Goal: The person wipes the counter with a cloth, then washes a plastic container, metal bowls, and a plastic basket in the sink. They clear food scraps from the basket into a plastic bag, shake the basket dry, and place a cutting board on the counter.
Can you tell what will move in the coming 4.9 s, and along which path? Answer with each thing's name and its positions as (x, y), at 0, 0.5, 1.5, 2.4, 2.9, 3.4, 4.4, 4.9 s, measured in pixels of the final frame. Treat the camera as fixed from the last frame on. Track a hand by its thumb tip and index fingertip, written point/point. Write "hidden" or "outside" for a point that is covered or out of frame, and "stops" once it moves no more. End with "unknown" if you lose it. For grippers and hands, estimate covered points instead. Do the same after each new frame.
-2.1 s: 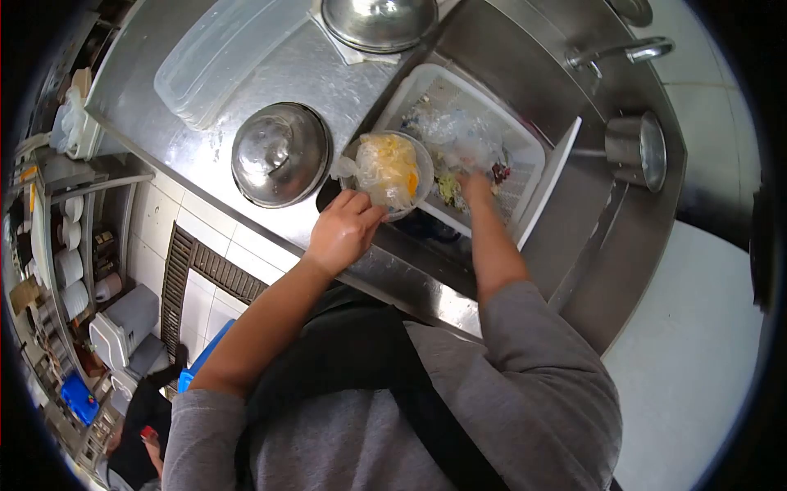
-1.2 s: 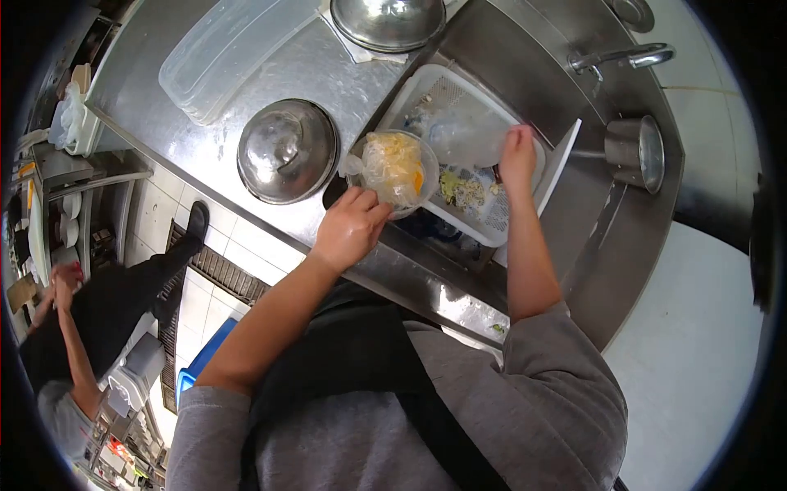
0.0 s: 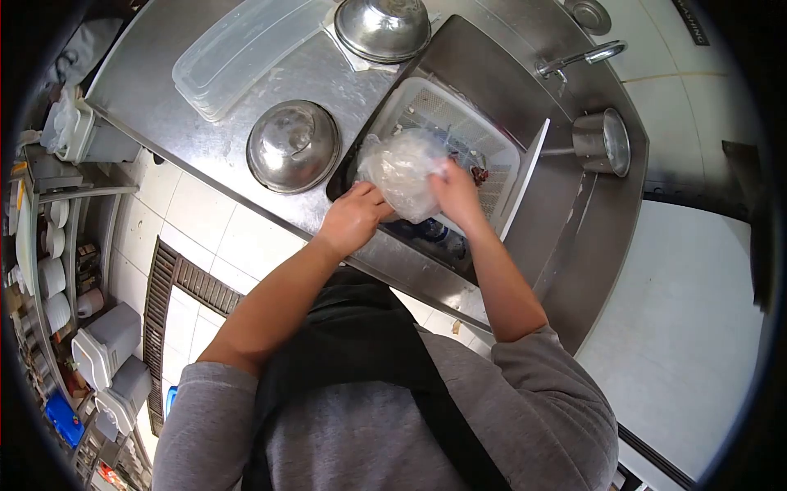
round plastic tub with bagged yellow food: (393, 184) (393, 184) (392, 185) (235, 116) (208, 172) (214, 145) (227, 146) (227, 146)
crumpled clear plastic bag: (406, 169) (385, 181) (410, 174) (207, 80) (187, 161) (199, 141) stops
white cutting board: (526, 178) (526, 178) (574, 226) (564, 223) (554, 165) outside outside outside
left hand: (377, 217)/(393, 208) (379, 217)/(390, 211) (390, 216)/(402, 208) (185, 173)/(188, 163) (186, 214)/(188, 202) (196, 198)/(195, 178) (204, 227)/(189, 225) (374, 233)/(390, 222)
right hand: (437, 173)/(435, 162) (397, 192)/(394, 190) (601, 258)/(610, 251) (583, 315)/(594, 307) (612, 275)/(635, 258) unknown

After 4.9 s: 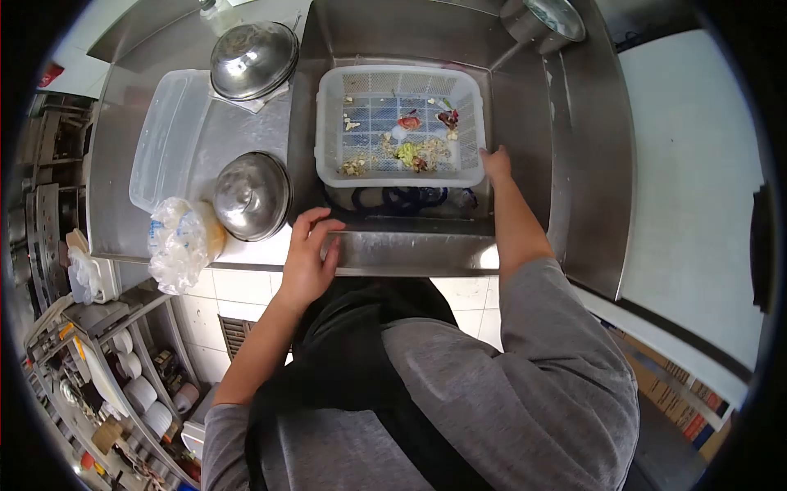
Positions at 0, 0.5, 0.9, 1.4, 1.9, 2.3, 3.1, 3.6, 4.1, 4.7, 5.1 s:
white perforated plastic basket: (401, 126) (441, 118) (447, 96) (467, 87) (442, 65) (429, 59) (426, 48) (412, 83) (386, 128) (364, 128) (388, 110)
clump of vegetable scraps: (412, 153) (412, 153) (412, 153) (488, 114) (417, 117) (429, 99) (393, 118) (404, 129) (416, 143) (163, 257) (166, 252)
left hand: (332, 242)/(338, 227) (348, 174)/(326, 157) (347, 153)/(336, 119) (336, 180)/(324, 134) (298, 184)/(284, 141) (291, 183)/(274, 141) (299, 194)/(277, 157) (334, 191)/(314, 171) (339, 179)/(322, 176) (315, 205)/(311, 180) (331, 193)/(317, 179)
right hand: (479, 149)/(493, 147) (534, 147)/(534, 134) (576, 114)/(604, 96) (370, 77)/(357, 50) (440, 64)/(422, 39) (489, 41)/(491, 23) (416, 112)/(430, 108) (344, 206)/(349, 190) (374, 138)/(367, 156) (149, 270)/(152, 259) (200, 156)/(202, 155)

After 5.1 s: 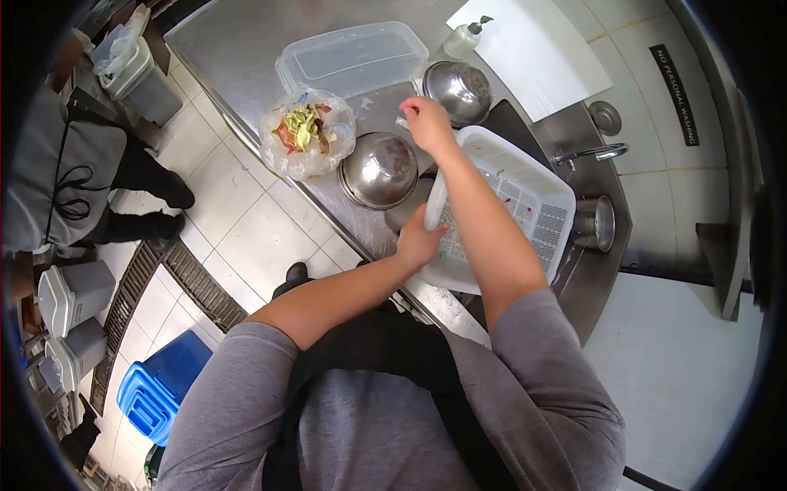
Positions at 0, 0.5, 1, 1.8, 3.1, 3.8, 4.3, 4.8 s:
white perforated plastic basket: (504, 211) (491, 217) (481, 220) (512, 220) (480, 322) (497, 350) (531, 372) (610, 433)
left hand: (447, 225)/(436, 207) (439, 228)/(434, 210) (433, 217)/(430, 200) (446, 222)/(451, 202) (366, 281)/(376, 277) (425, 298)/(438, 297) (432, 335)/(450, 328) (553, 455)/(560, 363)
right hand: (401, 110)/(398, 109) (412, 139)/(405, 127) (474, 198)/(469, 196) (562, 261)/(577, 258) (438, 365)/(448, 367) (452, 388)/(457, 390) (464, 410)/(467, 413) (579, 458)/(579, 453)

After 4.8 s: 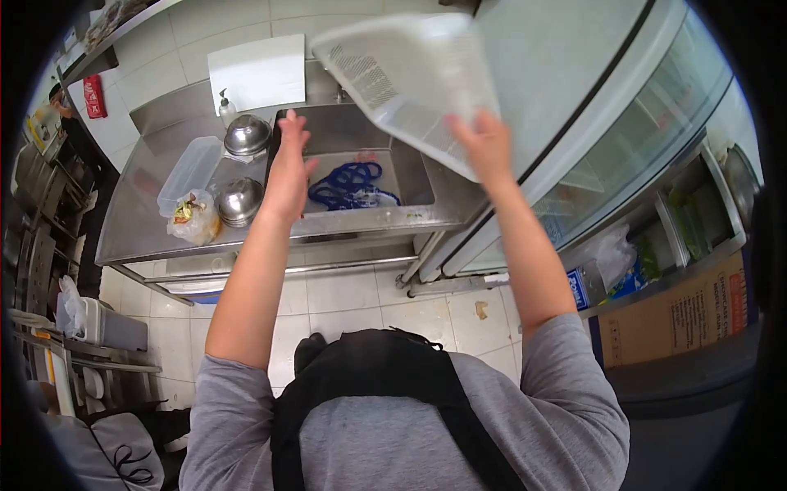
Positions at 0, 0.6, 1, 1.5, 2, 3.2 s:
white perforated plastic basket: (416, 88) (345, 66) (331, 156) (342, 138) (370, 171) (372, 137)
left hand: (288, 122)/(294, 122) (245, 83)/(242, 68) (304, 199)/(310, 199) (327, 212)/(327, 213) (338, 218)/(342, 210) (269, 177)/(281, 172)
right hand: (449, 123)/(460, 127) (465, 105)/(464, 105) (418, 149)/(417, 151) (422, 199)/(414, 196) (465, 195)/(449, 193) (468, 272)/(466, 260)

